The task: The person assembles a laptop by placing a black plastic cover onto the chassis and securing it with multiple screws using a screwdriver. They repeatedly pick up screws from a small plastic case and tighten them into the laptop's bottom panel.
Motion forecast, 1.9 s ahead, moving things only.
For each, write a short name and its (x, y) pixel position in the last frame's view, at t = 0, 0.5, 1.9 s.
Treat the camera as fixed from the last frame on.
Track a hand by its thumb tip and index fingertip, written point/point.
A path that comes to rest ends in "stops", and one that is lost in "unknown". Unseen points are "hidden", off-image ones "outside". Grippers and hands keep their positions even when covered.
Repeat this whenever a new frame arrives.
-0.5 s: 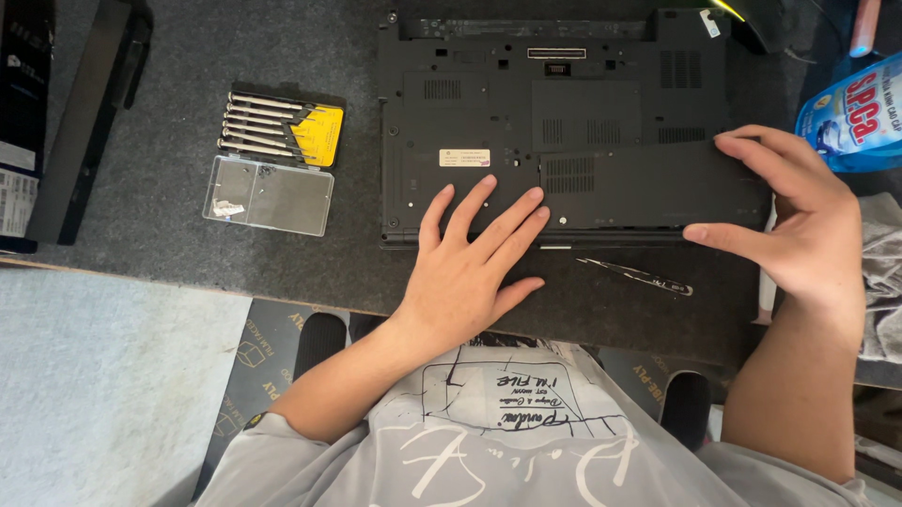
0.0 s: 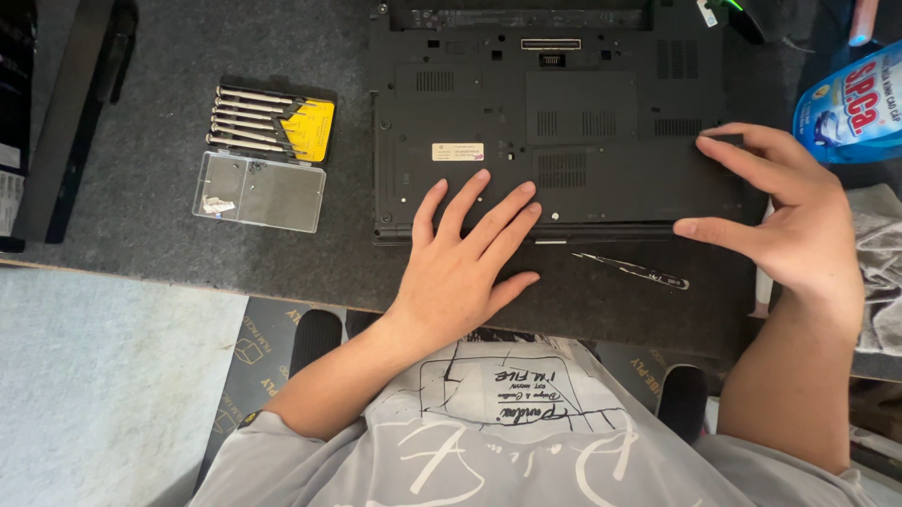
left hand: (536, 271)/(538, 208) (545, 284)/(551, 212) (567, 269)/(554, 202)
right hand: (681, 223)/(700, 148) (672, 225)/(689, 149) (708, 232)/(779, 149)

